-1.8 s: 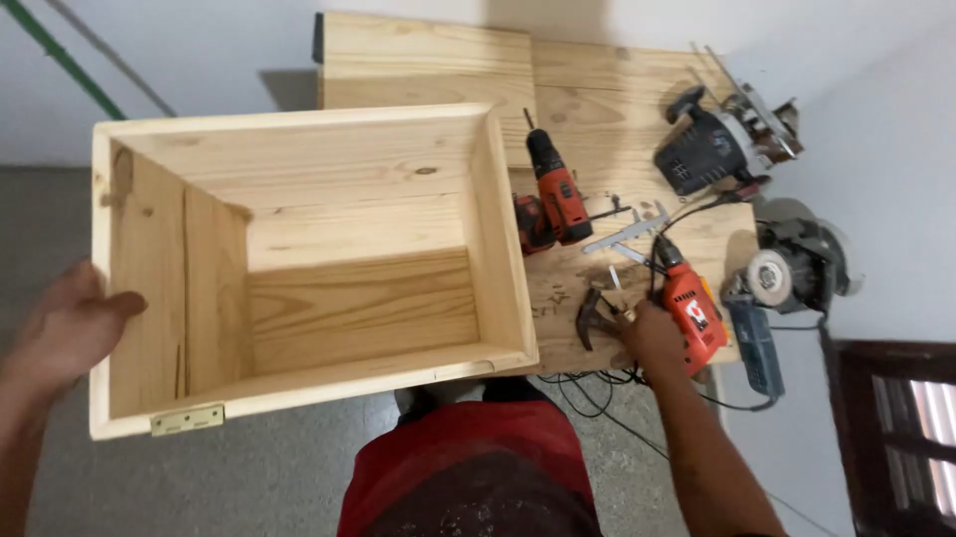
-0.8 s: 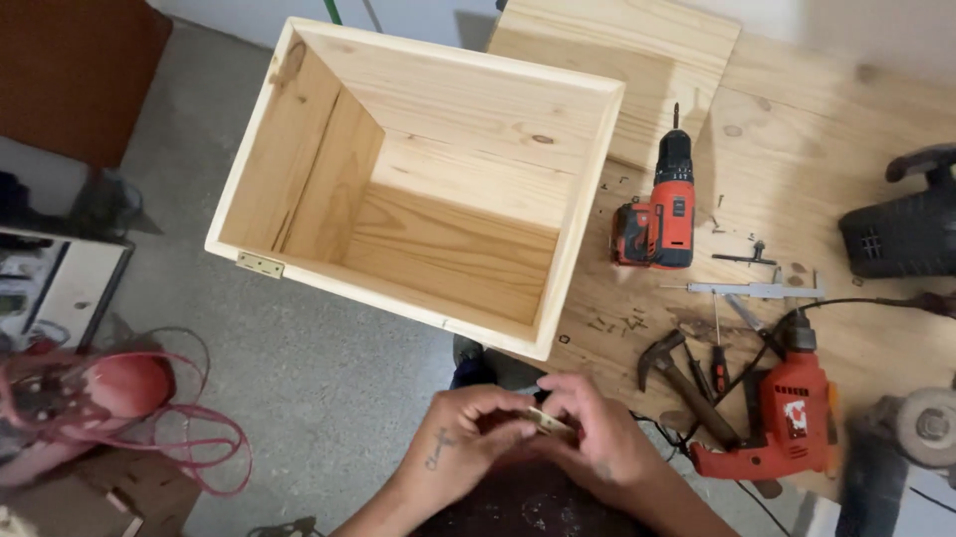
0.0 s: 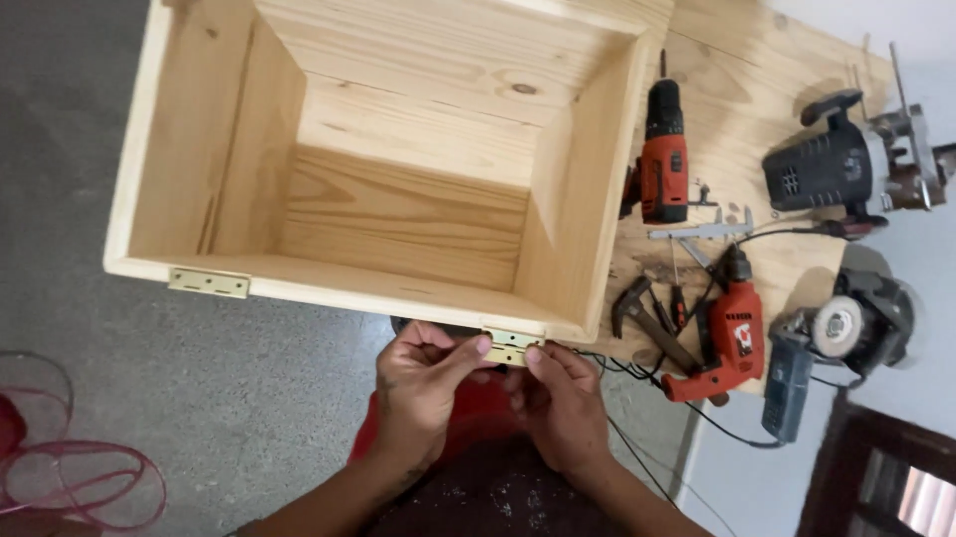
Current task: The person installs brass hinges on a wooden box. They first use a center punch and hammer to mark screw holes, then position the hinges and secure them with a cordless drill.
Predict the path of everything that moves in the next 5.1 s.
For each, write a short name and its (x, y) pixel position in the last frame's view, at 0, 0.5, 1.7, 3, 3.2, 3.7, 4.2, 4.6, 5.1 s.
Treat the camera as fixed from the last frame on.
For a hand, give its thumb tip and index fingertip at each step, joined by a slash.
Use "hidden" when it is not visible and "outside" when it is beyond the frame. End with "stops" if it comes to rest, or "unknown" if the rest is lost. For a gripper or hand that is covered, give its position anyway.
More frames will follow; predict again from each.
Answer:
small brass hinge: (511, 348) (509, 339) (515, 337) (555, 325) stops
dark steel center punch: hidden hidden hidden hidden hidden (681, 341) (612, 437) (567, 286) (581, 279)
claw hammer with wooden handle: (635, 307) (635, 307) (635, 307) (635, 307) (635, 307) (635, 307) (635, 307) (634, 307) (750, 333)
left hand: (484, 344)/(454, 353) (487, 327)/(444, 337) (497, 333)/(505, 311) (552, 330)/(551, 321) (561, 345)/(569, 332) (670, 408)/(701, 395) (632, 458)/(643, 430) (585, 310)/(577, 296) (586, 326)/(580, 274)
right hand: (527, 350)/(523, 376) (533, 339)/(517, 371) (538, 331)/(522, 370) (685, 303)/(699, 292) (668, 309)/(680, 301) (700, 338)/(698, 332) (621, 407)/(615, 396) (647, 358)/(659, 333) (712, 330)/(713, 344)

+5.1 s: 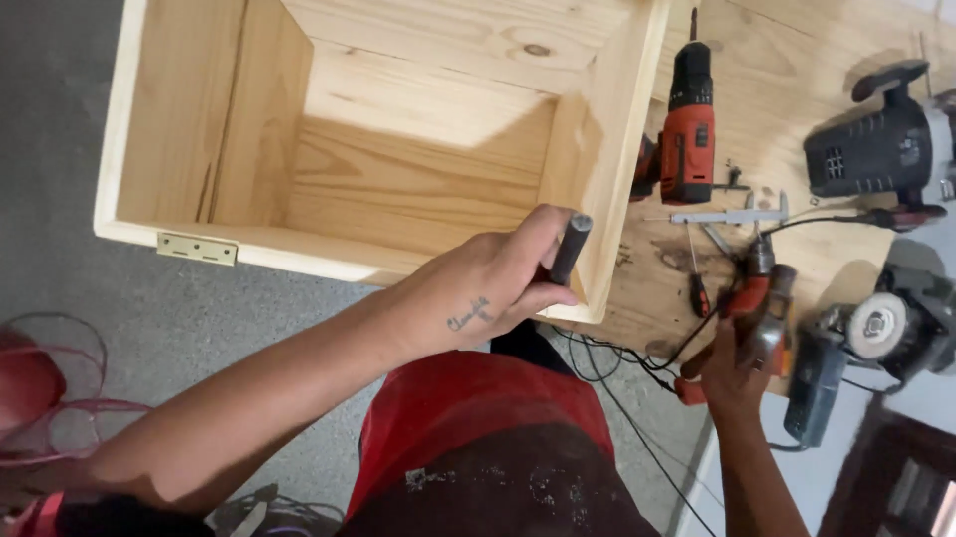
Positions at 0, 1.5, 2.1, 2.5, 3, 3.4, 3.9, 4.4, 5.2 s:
dark steel center punch: (568, 254) (583, 293) (567, 259) (583, 283) (573, 292) (563, 271) (573, 280) (583, 312) (574, 286)
claw hammer with wooden handle: (771, 325) (796, 285) (788, 295) (784, 293) (726, 313) (771, 293) (786, 311) (805, 306) (825, 369)
left hand: (572, 306)/(565, 248) (565, 322)/(564, 293) (569, 309)/(559, 264) (563, 318)/(567, 286) (571, 323)/(567, 290) (563, 313)/(554, 273) (568, 313)/(566, 295) (541, 321)/(599, 314) (560, 316)/(558, 301)
right hand: (728, 320)/(728, 335) (765, 436)/(755, 422) (769, 425)/(734, 426) (771, 429)/(749, 381) (718, 417)/(714, 436) (744, 421)/(725, 443) (766, 442)/(748, 391) (786, 470)/(763, 446) (782, 512)/(751, 525)

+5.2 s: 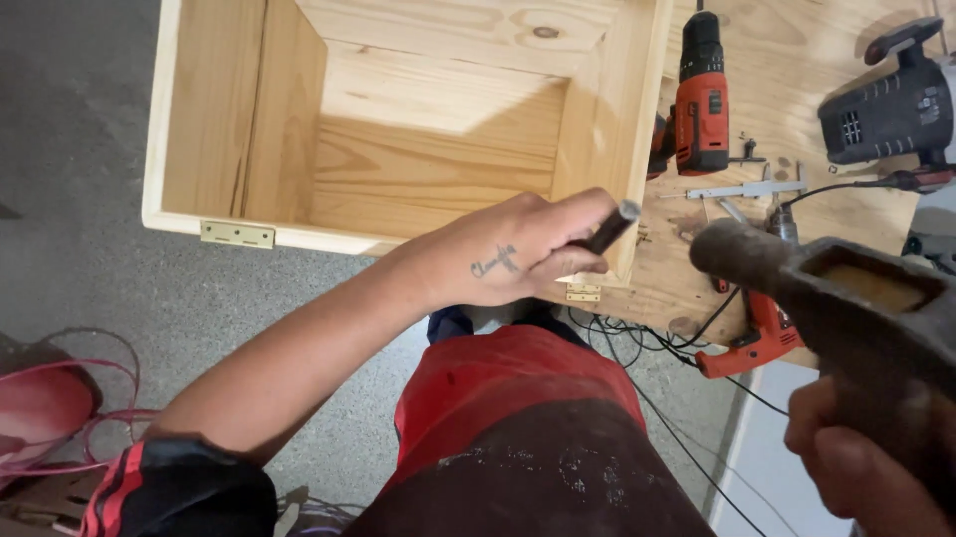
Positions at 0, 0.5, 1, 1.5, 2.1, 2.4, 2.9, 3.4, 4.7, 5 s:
dark steel center punch: (609, 230) (608, 245) (614, 261) (611, 256) (616, 279) (596, 236) (600, 251) (601, 263) (596, 247) (599, 254)
claw hammer with wooden handle: (863, 306) (819, 285) (772, 295) (784, 296) (769, 312) (797, 307) (781, 299) (751, 301) (749, 301) (799, 281)
left hand: (597, 261)/(594, 245) (605, 279)/(583, 249) (597, 281)/(594, 278) (605, 286)/(586, 269) (568, 263)/(585, 283) (604, 267)/(573, 255) (601, 284)/(579, 259) (600, 295)/(596, 277) (594, 287)/(585, 252) (597, 288)/(586, 257)
right hand: (831, 434)/(797, 455) (801, 402)/(787, 375) (756, 391)/(765, 366) (774, 403)/(767, 390) (752, 416)/(764, 382) (763, 413)/(760, 390) (756, 411)/(758, 379) (734, 392)/(745, 368) (736, 398)/(728, 360) (772, 396)/(759, 401)

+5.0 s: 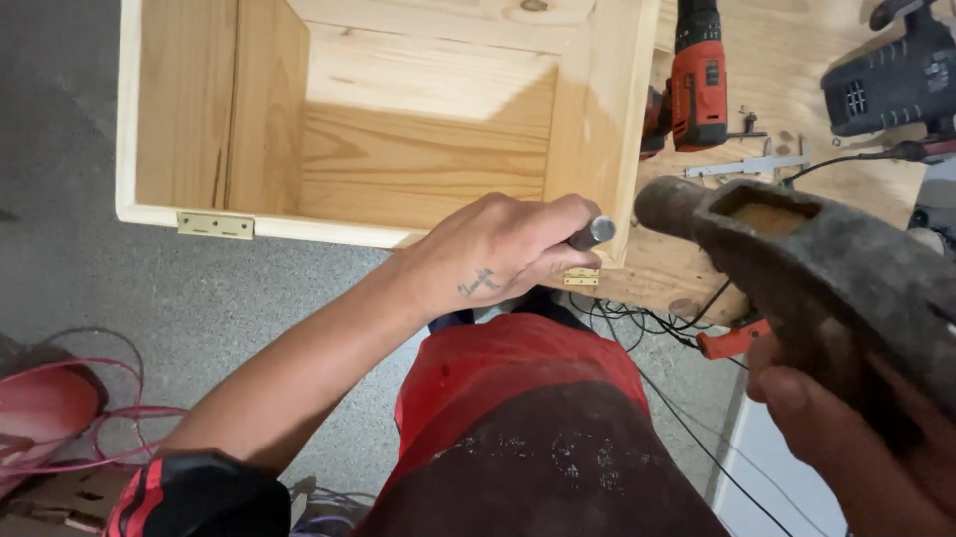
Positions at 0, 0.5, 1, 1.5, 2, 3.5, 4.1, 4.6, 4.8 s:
dark steel center punch: (590, 234) (594, 248) (608, 282) (596, 273) (579, 207) (610, 399) (595, 320) (581, 315) (590, 296)
claw hammer with wooden handle: (799, 254) (791, 279) (764, 343) (720, 306) (748, 270) (774, 252) (655, 240) (633, 213) (645, 205)
left hand: (588, 270)/(576, 238) (595, 284)/(585, 254) (563, 250)/(592, 267) (599, 294)/(589, 275) (597, 248)/(570, 223) (607, 366)/(599, 368) (559, 306)/(589, 267) (570, 280)/(578, 262) (567, 261)/(572, 243)
right hand: (771, 375)/(758, 381) (767, 404)/(765, 378) (738, 444)/(745, 402) (703, 408)/(735, 341) (735, 376)/(732, 376) (751, 345)/(753, 340) (634, 283)/(656, 260) (605, 256)/(620, 234) (607, 250)/(623, 232)

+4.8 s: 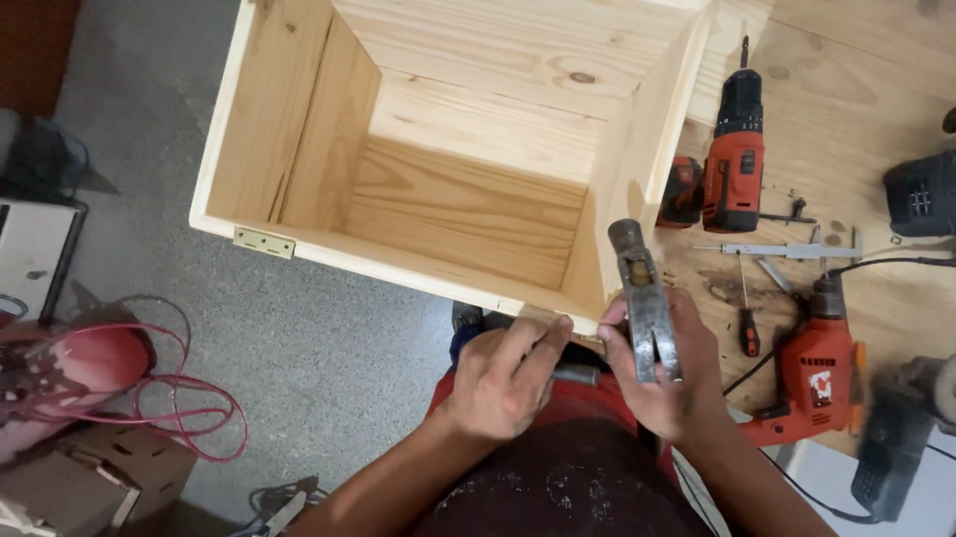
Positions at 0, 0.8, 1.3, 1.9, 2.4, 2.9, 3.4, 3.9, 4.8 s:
dark steel center punch: (572, 374) (412, 307) (431, 242) (477, 272) (470, 274) (472, 281) (484, 295) stops
claw hammer with wooden handle: (644, 294) (645, 287) (659, 286) (665, 289) (666, 273) (640, 260) (651, 307) (547, 346) (570, 311)
left hand: (555, 338)/(563, 322) (438, 332)/(450, 299) (456, 265)/(468, 242) (494, 305)/(495, 276) (494, 305)/(482, 285) (499, 298)/(492, 279) (505, 310)/(492, 311) (489, 310)/(488, 285) (505, 310)/(507, 290)
right hand: (602, 330)/(619, 316) (603, 328)/(614, 321) (605, 321)/(605, 327) (606, 317)/(608, 324) (618, 312)/(611, 313) (620, 313)/(628, 360) (672, 381)/(643, 394) (640, 445)/(579, 309) (623, 412)/(623, 370)

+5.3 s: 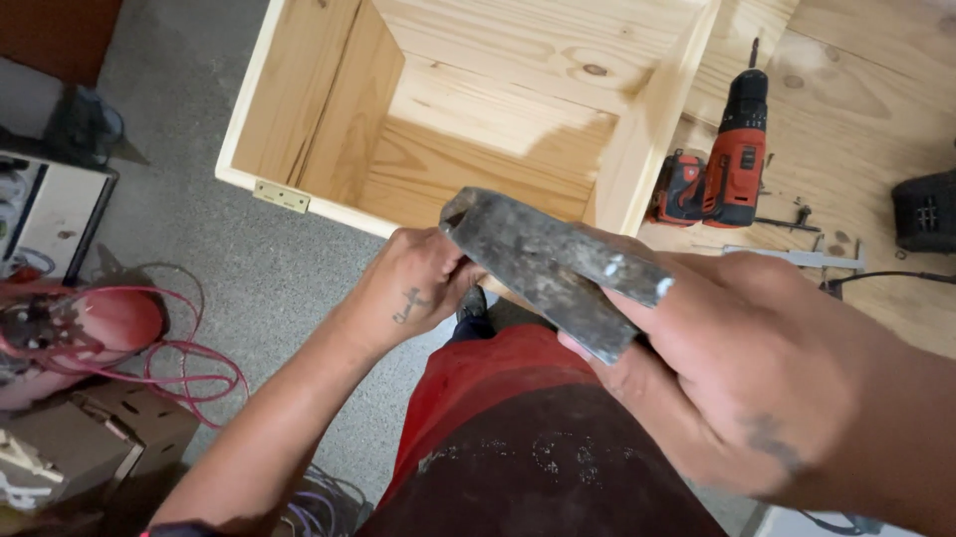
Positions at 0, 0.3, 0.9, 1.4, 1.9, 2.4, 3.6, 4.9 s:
dark steel center punch: hidden hidden hidden hidden hidden hidden (490, 247) (501, 267)
claw hammer with wooden handle: (538, 263) (545, 274) (535, 284) (525, 317) (529, 293) (549, 293) (613, 301) (578, 300)
left hand: (486, 263)/(485, 258) (488, 264)/(476, 264) (468, 262)/(470, 262) (488, 276)/(493, 265) (467, 273)/(469, 280) (482, 264)/(476, 267) (487, 274)/(486, 252) (450, 287)/(497, 261)
right hand: (601, 353)/(554, 295) (608, 363)/(600, 330) (625, 374)/(633, 361) (615, 377)/(551, 250) (620, 359)/(528, 266) (639, 375)/(566, 303) (617, 389)/(657, 310) (599, 387)/(650, 413)

